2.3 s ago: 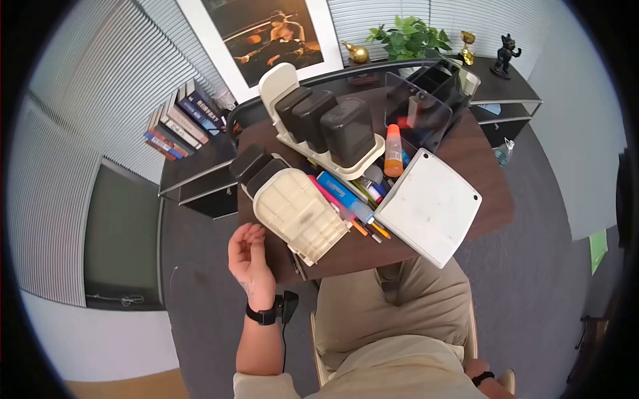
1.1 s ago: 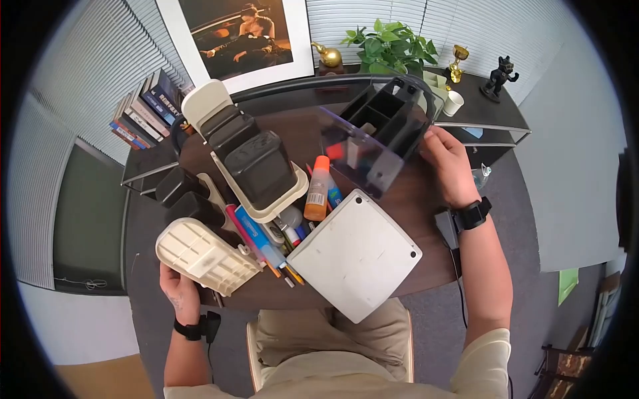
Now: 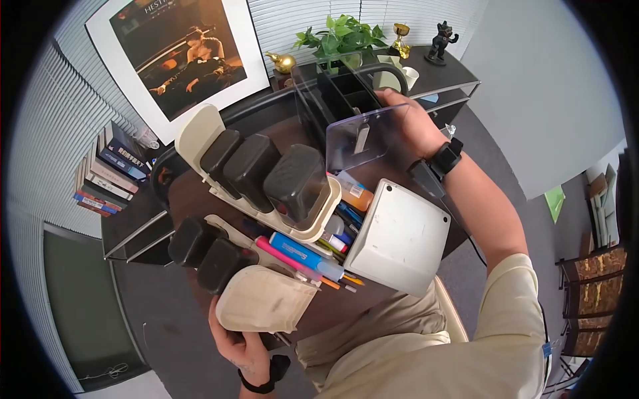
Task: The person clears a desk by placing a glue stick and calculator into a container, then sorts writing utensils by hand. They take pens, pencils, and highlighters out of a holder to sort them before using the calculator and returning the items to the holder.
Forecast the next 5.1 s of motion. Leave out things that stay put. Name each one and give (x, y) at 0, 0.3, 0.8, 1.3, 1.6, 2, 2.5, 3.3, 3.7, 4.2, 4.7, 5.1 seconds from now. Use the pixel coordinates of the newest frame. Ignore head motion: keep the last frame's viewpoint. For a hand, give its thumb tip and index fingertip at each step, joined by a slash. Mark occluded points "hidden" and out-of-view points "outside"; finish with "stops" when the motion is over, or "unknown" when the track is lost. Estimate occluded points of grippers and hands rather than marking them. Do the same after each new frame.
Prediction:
clear and black desk organizer: (349, 115) (350, 120) (350, 120) (342, 125) (336, 119) stops
orange glue bottle: (351, 192) (351, 192) (351, 192) (351, 192) (351, 192) (351, 192) (339, 181) (374, 82) (355, 102) stops
left hand: (244, 317)/(222, 302) (236, 315)/(214, 302) (234, 311)/(214, 299) (237, 314)/(220, 301) (239, 315)/(222, 301) (236, 316)/(220, 304) (241, 317)/(225, 304) (239, 316)/(225, 304) (240, 314)/(225, 302) (239, 315)/(226, 304) (236, 312)/(221, 300) (230, 324)/(210, 312)
right hand: (385, 97)/(371, 98) (400, 154)/(401, 139) (404, 175)/(409, 158) (362, 131)/(358, 122) (376, 124)/(370, 115) (369, 196)/(375, 180) (354, 191)/(358, 179) (382, 72)/(388, 79) (390, 120)/(385, 109) (381, 120)/(381, 121) (397, 128)/(389, 106) (448, 218)/(449, 202)

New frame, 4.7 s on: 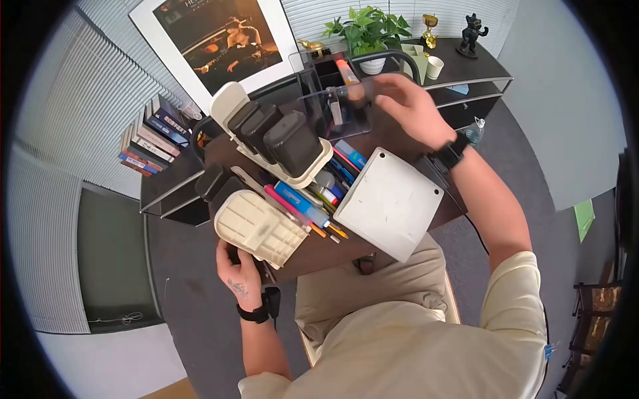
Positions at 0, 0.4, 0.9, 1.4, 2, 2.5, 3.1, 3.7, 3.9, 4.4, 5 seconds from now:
white calculator: (389, 203) (389, 203) (390, 204) (392, 201) (435, 187) (424, 175) (420, 170) (423, 140) (414, 130) (411, 127) (397, 109)
left hand: (238, 244)/(228, 233) (230, 252)/(217, 240) (360, 272)/(364, 261) (373, 256)/(377, 246) (370, 258)/(376, 248) (307, 288)/(298, 273) (257, 249)/(235, 231) (257, 256)/(237, 238) (256, 256)/(237, 238) (258, 256)/(237, 237) (270, 252)/(232, 233)
right hand: (383, 101)/(379, 83) (435, 188)/(439, 174) (410, 174)/(417, 171) (411, 177)/(416, 177) (461, 217)/(469, 210) (447, 213)/(454, 200) (445, 142)/(444, 127) (442, 97)/(440, 102) (430, 91)/(429, 93) (438, 163)/(435, 125) (410, 121)/(411, 103)

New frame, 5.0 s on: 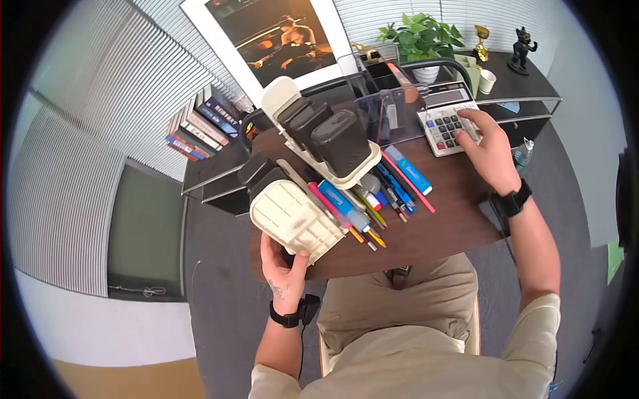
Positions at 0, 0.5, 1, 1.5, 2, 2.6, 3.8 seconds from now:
cream three-slot pen holder: (290, 209) (272, 204) (251, 204) (251, 210) (266, 197) (270, 190) (241, 172)
left hand: (305, 248)/(269, 224) (258, 237)/(257, 216) (252, 243)/(254, 227) (251, 247)/(222, 236) (245, 244)/(225, 224) (270, 196)/(249, 176) (243, 200)/(234, 191)
right hand: (461, 132)/(462, 113) (441, 148)/(431, 143) (435, 154)/(426, 150) stops

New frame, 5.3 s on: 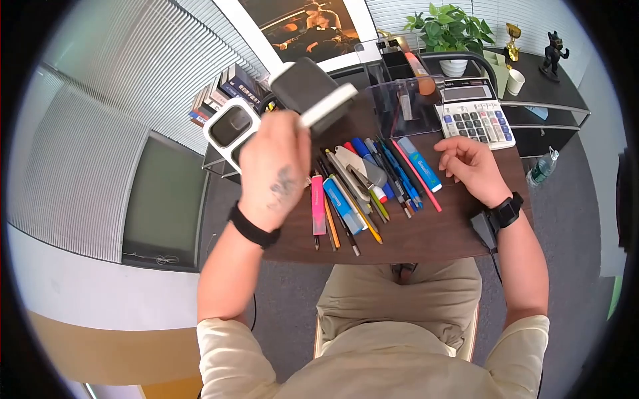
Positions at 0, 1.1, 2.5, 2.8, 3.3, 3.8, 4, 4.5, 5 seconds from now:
cream three-slot pen holder: (240, 138) (240, 138) (261, 120) stops
left hand: (301, 130)/(295, 123) (246, 79)/(248, 76) (277, 162)/(267, 144) (271, 163)/(261, 151) (308, 131)/(310, 129) (311, 202)/(302, 186) (316, 195)/(306, 179) (312, 190)/(313, 182) (300, 185)/(306, 184)
right hand: (446, 160)/(436, 151) (446, 162)/(436, 151) (446, 160)/(435, 151) (446, 160)/(435, 150) (445, 160)/(435, 149) (445, 160)/(435, 151) (444, 158)/(436, 150) (434, 159)/(431, 157) (316, 243)/(314, 215)

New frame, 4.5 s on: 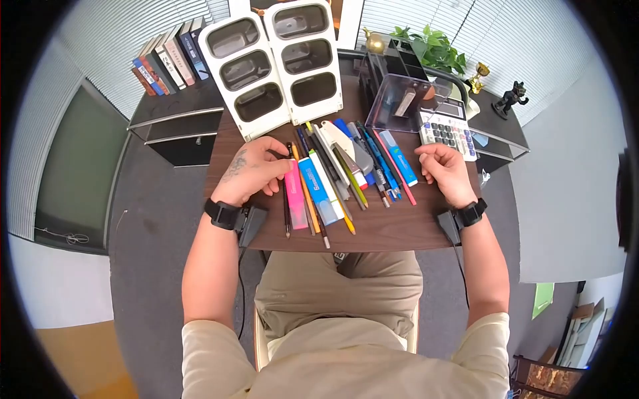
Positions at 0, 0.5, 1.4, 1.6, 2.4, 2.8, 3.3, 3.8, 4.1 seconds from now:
pink highlighter: (295, 195) (292, 194) (297, 153) (279, 135) (254, 108) stops
blue highlighter: (316, 191) (311, 183) (315, 150) (298, 135) (307, 97) stops
black and grey pencils: (286, 201) (286, 201) (286, 201) (286, 201) (286, 201) (286, 201) (282, 192) (293, 182) (290, 187)
white pen with green tip: (326, 185) (326, 185) (326, 185) (326, 185) (326, 185) (326, 185) (319, 171) (308, 175) (309, 174)
dark blue pencil: (304, 142) (304, 142) (304, 142) (304, 142) (304, 142) (304, 142) (303, 158) stops
left hand: (291, 164)/(286, 155) (277, 156)/(280, 156) (274, 148)/(279, 151) (277, 148)/(287, 150) (243, 117)/(269, 113) (259, 133)/(274, 138) (291, 185)/(269, 192) (297, 175)/(277, 177) (292, 176)/(276, 177)
right hand: (422, 157)/(417, 154) (300, 227)/(306, 192) (303, 177)/(309, 143) (280, 156)/(290, 129) (321, 96)/(321, 98) (328, 193)/(341, 181) (332, 214)/(333, 198) (336, 209)/(337, 192) (337, 208)/(338, 194)

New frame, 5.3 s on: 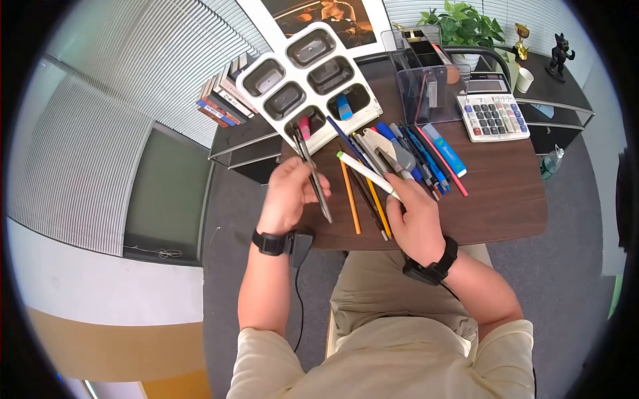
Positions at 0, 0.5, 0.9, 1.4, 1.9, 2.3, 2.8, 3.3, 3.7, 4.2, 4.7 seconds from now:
black and grey pencils: (313, 175) (283, 123) (289, 128) (289, 112) (295, 103) stops
white pen with green tip: (366, 174) (368, 171) (369, 170) (373, 168) (380, 131) (360, 103) (370, 91) (327, 84) stops
dark blue pencil: (349, 144) (352, 140) (353, 140) (356, 136) (362, 115) (359, 114) (353, 112) stops
orange and brown pencils: (353, 198) (353, 198) (353, 198) (353, 198) (353, 198) (353, 198) (353, 198) (353, 198) (350, 194) (351, 199) (341, 193)
left hand: (308, 164)/(314, 168) (265, 112)/(294, 107) (271, 118)/(302, 111) (264, 119)/(296, 111) (310, 159)/(321, 164) (313, 162)/(323, 166) (319, 163)/(327, 166) (319, 164)/(324, 164) (344, 175)/(335, 167) (351, 184)/(332, 158) (343, 186)/(332, 170)
right hand: (395, 197)/(389, 175) (396, 197)/(391, 174) (395, 194)/(390, 175) (395, 194)/(389, 173) (401, 147)/(394, 133) (371, 111)/(373, 113) (377, 109)/(371, 97) (389, 112)/(385, 96) (441, 176)/(448, 160) (437, 178)/(445, 168) (441, 175)/(446, 169)

